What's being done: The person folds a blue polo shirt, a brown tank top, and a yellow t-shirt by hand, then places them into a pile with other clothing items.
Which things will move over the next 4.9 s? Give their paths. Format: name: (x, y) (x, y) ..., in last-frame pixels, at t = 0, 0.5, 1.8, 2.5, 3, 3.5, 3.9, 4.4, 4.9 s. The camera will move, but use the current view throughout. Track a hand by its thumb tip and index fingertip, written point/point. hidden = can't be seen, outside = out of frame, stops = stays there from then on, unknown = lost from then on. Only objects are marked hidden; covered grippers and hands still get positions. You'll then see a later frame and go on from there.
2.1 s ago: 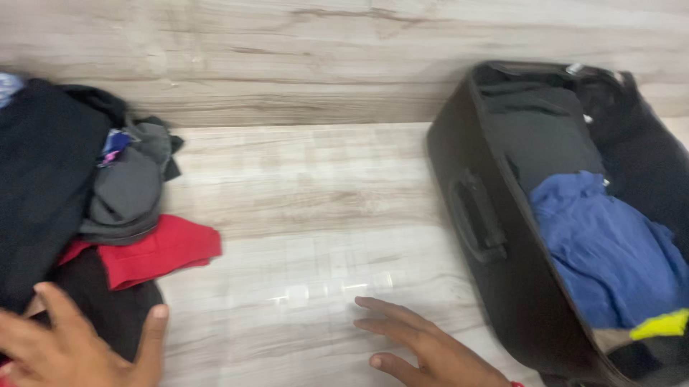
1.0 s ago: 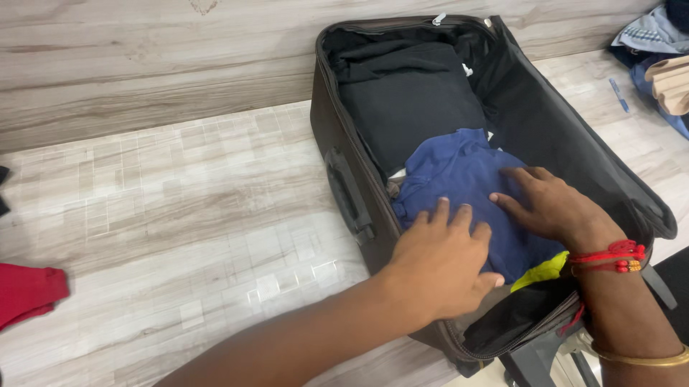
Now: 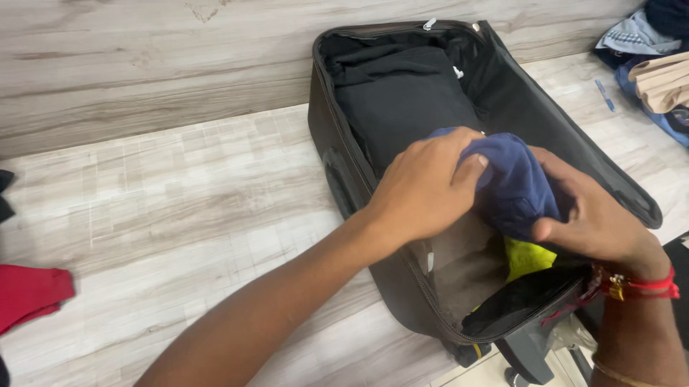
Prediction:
blue polo shirt: (508, 183) (522, 171) (204, 253) (198, 284) (201, 282) (195, 289) (194, 287) (194, 286) (185, 283)
left hand: (481, 162)/(481, 141) (463, 127)/(486, 96) (189, 254)/(194, 230) (189, 258)/(192, 244) (194, 265)/(195, 249) (189, 261)/(185, 253) (188, 263)/(188, 254) (182, 258)/(185, 248) (161, 254)/(167, 236)
right hand: (529, 226)/(504, 154) (583, 178)/(594, 159) (246, 300)/(245, 287) (208, 257)/(192, 241) (200, 256)/(203, 243) (195, 259)/(195, 247) (196, 267)/(199, 249) (201, 261)/(198, 250) (215, 239)/(208, 230)

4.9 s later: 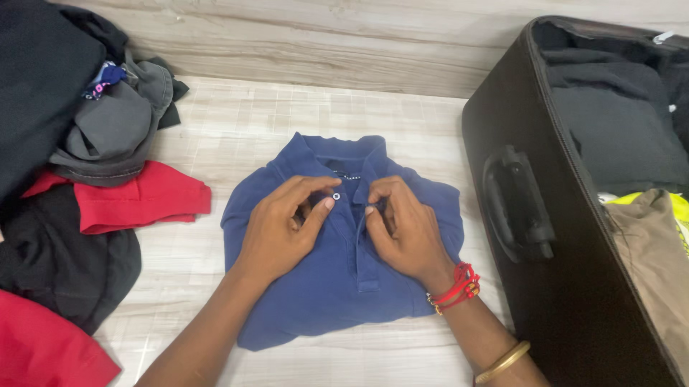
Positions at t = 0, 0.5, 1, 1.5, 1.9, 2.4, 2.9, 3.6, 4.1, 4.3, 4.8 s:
blue polo shirt: (339, 242) (332, 231) (332, 238) (336, 245) (333, 240) (339, 248) (343, 246) (336, 243) (350, 282) (331, 304) (314, 159)
left hand: (328, 205)/(338, 190) (321, 228)/(329, 223) (343, 248)/(346, 232) (344, 248)/(344, 235) (344, 245)/(344, 233) (337, 237)/(338, 235) (335, 235)/(331, 247) (282, 194)/(274, 183) (282, 276)/(280, 258) (254, 278)/(274, 264) (213, 145)/(192, 116)
right hand: (374, 208)/(374, 197) (355, 235)/(355, 225) (366, 238)/(366, 229) (348, 258)/(367, 246) (360, 235)/(365, 238) (360, 219)/(357, 224) (374, 214)/(378, 218) (400, 199)/(403, 192) (412, 241)/(408, 209) (427, 288)/(413, 266) (468, 206)/(484, 156)

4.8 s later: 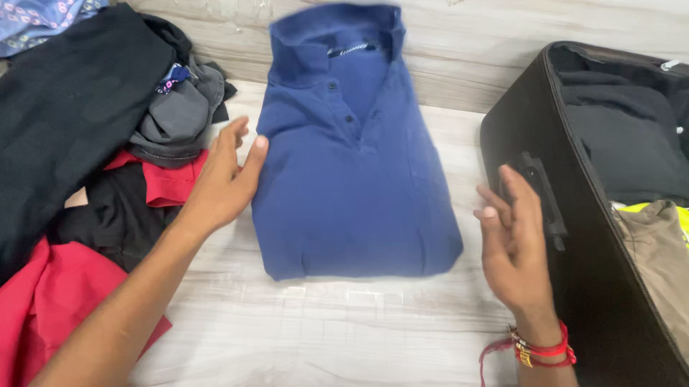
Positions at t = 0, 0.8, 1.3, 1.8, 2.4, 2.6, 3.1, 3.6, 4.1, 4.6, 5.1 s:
blue polo shirt: (350, 161) (344, 200) (340, 198) (348, 224) (352, 217) (351, 214) (345, 217) (346, 219) (348, 222) (330, 219) (339, 214)
left hand: (264, 143)/(247, 119) (296, 265)/(290, 202) (283, 236)/(312, 249) (264, 345)/(243, 334) (347, 265)/(340, 252) (341, 227)/(335, 221) (334, 234)/(331, 227) (351, 284)/(337, 259) (323, 229)/(332, 253) (167, 152)/(193, 158) (339, 254)/(348, 233)
right hand: (485, 211)/(502, 168) (417, 257)/(418, 215) (387, 271)/(406, 217) (438, 246)/(416, 226) (439, 231)/(470, 187) (419, 245)/(441, 208) (440, 239)/(435, 228) (409, 264)/(413, 244) (353, 321)/(339, 293) (400, 268)/(406, 260) (392, 273)/(412, 221)

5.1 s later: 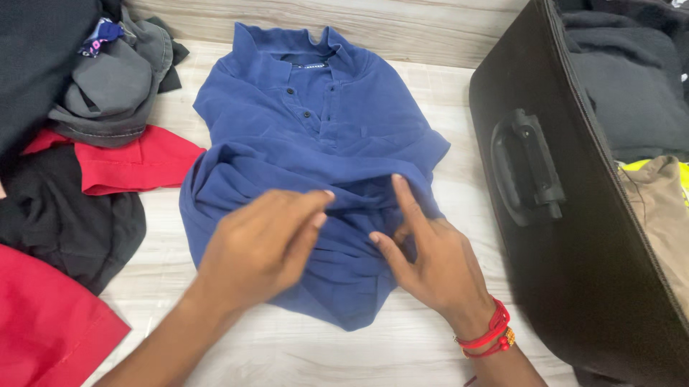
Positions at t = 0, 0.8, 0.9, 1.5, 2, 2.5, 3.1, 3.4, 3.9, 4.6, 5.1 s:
blue polo shirt: (318, 177) (311, 202) (305, 199) (328, 201) (319, 191) (324, 197) (347, 198) (329, 193) (325, 182) (330, 184) (331, 179)
left hand: (319, 222)/(328, 197) (352, 281)/(316, 283) (337, 246)/(318, 240) (323, 241)/(335, 233) (350, 286)/(334, 267) (302, 205)/(292, 166) (282, 179)/(303, 202) (182, 132)/(214, 145) (261, 170)/(248, 145) (214, 144)/(212, 133) (325, 241)/(320, 200)
right hand: (378, 238)/(399, 181) (401, 214)/(430, 167) (401, 213)/(410, 183) (494, 198)/(493, 172) (375, 258)/(380, 250) (388, 232)/(403, 201) (346, 293)/(339, 248) (411, 223)/(401, 212) (397, 230)/(411, 196) (437, 245)/(434, 243) (358, 277)/(359, 237)

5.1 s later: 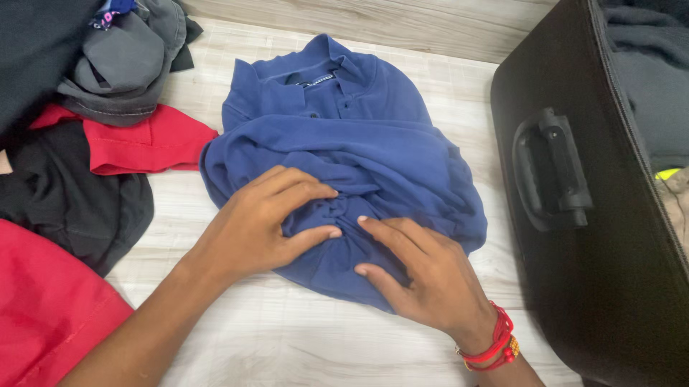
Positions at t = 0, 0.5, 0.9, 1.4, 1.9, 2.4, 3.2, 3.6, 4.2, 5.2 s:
blue polo shirt: (344, 174) (343, 178) (342, 181) (342, 180) (350, 198) (358, 185) (313, 197) (316, 223) (351, 213) (350, 218)
left hand: (336, 239)/(333, 196) (323, 227)/(331, 203) (238, 138)/(244, 119) (300, 184)/(301, 174) (298, 181)/(290, 143) (334, 227)/(332, 206) (128, 114)/(166, 103) (240, 142)/(246, 135) (194, 116)/(232, 112) (317, 205)/(311, 204)
right hand: (367, 276)/(370, 236) (373, 260)/(371, 255) (410, 255)/(418, 252) (382, 263)/(383, 261) (421, 263)/(422, 269) (385, 233)/(452, 163) (456, 245)/(458, 238) (398, 246)/(412, 201) (508, 198)/(476, 182) (425, 270)/(421, 267)

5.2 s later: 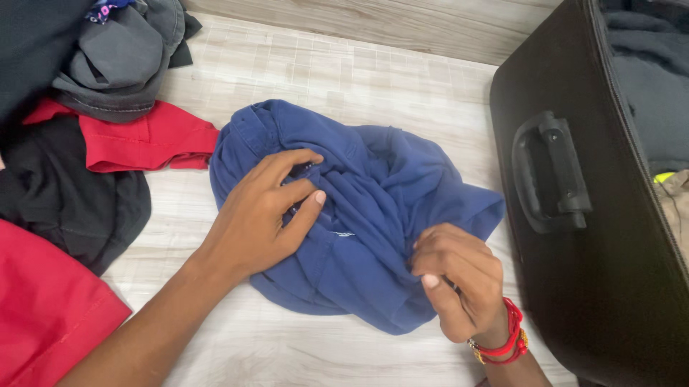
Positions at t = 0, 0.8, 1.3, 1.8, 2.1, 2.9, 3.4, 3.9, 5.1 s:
blue polo shirt: (350, 215) (343, 192) (344, 191) (345, 195) (341, 197) stops
left hand: (317, 201)/(311, 200) (350, 138)/(349, 127) (332, 124)/(334, 114) (369, 158)/(365, 108) (345, 145)/(341, 134) (358, 153)/(350, 155) (357, 183)/(338, 185) (351, 180)/(365, 121) (364, 190)/(368, 164)
right hand: (425, 267)/(421, 265) (431, 160)/(433, 148) (448, 158)/(451, 135) (397, 209)/(387, 200) (393, 217)/(385, 207) (378, 219)/(380, 211) (378, 199)/(408, 132) (375, 197)/(374, 169) (391, 194)/(394, 189)

